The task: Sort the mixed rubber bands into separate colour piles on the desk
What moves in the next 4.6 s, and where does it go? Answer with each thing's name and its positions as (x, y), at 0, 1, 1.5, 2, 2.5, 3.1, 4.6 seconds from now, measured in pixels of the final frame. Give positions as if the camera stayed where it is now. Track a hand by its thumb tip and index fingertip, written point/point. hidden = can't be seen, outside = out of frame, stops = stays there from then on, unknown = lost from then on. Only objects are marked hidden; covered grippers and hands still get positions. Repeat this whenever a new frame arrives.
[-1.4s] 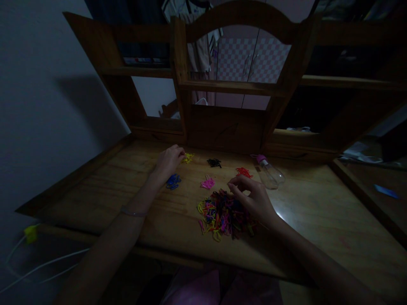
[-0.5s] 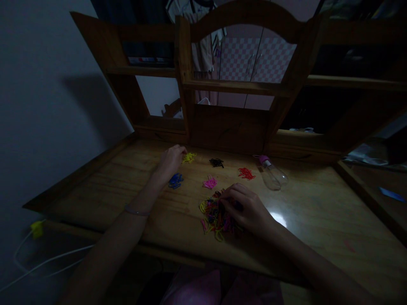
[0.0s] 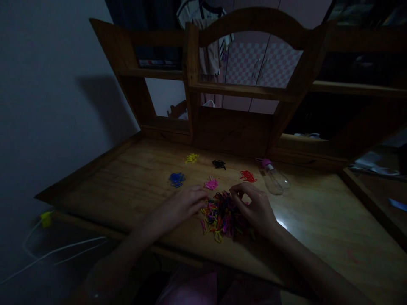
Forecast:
yellow rubber band: (203, 208) (203, 208) (198, 203) (193, 156) (195, 157) hidden hidden
left hand: (206, 200)/(213, 199) (201, 208)/(203, 206) (196, 202)/(197, 198) (193, 154)/(194, 154) (196, 154)/(196, 152) (211, 214)/(211, 217) (208, 228)/(210, 228)

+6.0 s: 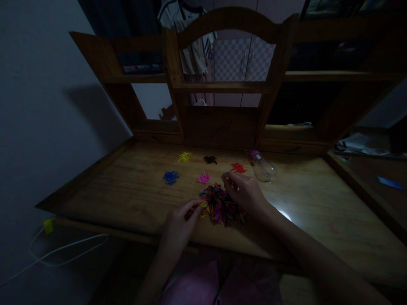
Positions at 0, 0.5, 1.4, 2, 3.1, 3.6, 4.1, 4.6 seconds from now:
yellow rubber band: (204, 205) (201, 194) (204, 193) (185, 148) (183, 153) hidden hidden hidden
red rubber band: hidden hidden (212, 193) (240, 167) hidden hidden hidden hidden
left hand: (200, 207)/(205, 204) (203, 195)/(201, 194) (205, 196)/(203, 196) (186, 147)/(187, 149) (181, 153)/(185, 152) (182, 155)/(187, 153) (183, 152)/(186, 151) (185, 154)/(189, 154)
right hand: (228, 181)/(223, 181) (212, 203)/(214, 196) (217, 194)/(214, 194) (245, 169)/(243, 170) (236, 171)/(238, 178) (236, 172)/(236, 179) (236, 172)/(237, 179) (235, 174)/(234, 175)

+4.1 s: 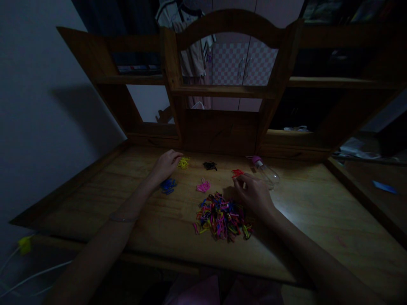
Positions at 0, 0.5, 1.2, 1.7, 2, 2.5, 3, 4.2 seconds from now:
left hand: (181, 158)/(184, 156) (184, 160)/(187, 160) (205, 222)/(204, 211) (191, 232)/(192, 223) (199, 226)/(199, 219) (200, 210)/(204, 202) (203, 213)/(207, 210) (209, 217)/(212, 202)
right hand: (238, 181)/(239, 187) (237, 182)/(235, 184) (231, 188)/(228, 188) (233, 185)/(230, 186) (229, 189)/(223, 191) (228, 193)/(221, 195) (227, 193)/(220, 195) (229, 201)/(218, 199)

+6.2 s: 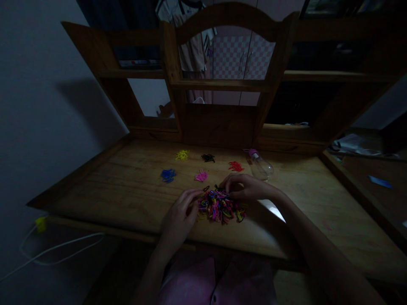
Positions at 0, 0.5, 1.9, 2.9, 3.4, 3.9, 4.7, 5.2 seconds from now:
pink rubber band: hidden hidden (222, 188) (209, 182) (199, 176) hidden hidden hidden
left hand: (197, 202)/(205, 193) (197, 201)/(205, 194) (223, 192)/(221, 188) (209, 184)/(210, 183) (198, 177)/(198, 177) (193, 194)/(194, 194) (195, 211)/(198, 202) (196, 212)/(195, 206)
right hand: (231, 196)/(227, 194) (230, 193)/(227, 193) (224, 188)/(222, 188) (223, 178)/(220, 179) (230, 172)/(227, 175) (229, 175)/(226, 176) (226, 182)/(223, 184) (226, 182)/(224, 183)

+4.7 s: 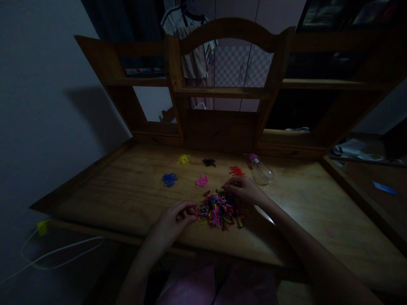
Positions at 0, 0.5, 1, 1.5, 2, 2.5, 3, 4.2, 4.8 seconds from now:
pink rubber band: hidden hidden hidden hidden (196, 214) (197, 214) (198, 216) (197, 193) (201, 181)
left hand: (195, 216)/(199, 207) (197, 217)/(196, 211) (196, 218)/(194, 215) (196, 218)/(195, 216) (196, 217)/(196, 216) (195, 218)/(197, 217) (198, 220)/(199, 218) (197, 193)/(199, 193) (200, 179)/(203, 180)

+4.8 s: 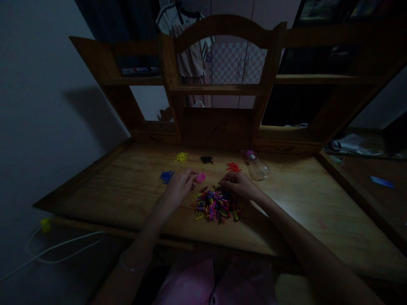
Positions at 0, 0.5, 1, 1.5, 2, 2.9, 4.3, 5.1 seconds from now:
left hand: (197, 175)/(200, 176) (199, 177)/(202, 179) (202, 182)/(202, 183) (199, 181)/(201, 180) (192, 181)/(193, 177) (200, 217)/(198, 206) (197, 212)/(200, 212) (197, 212)/(198, 213)

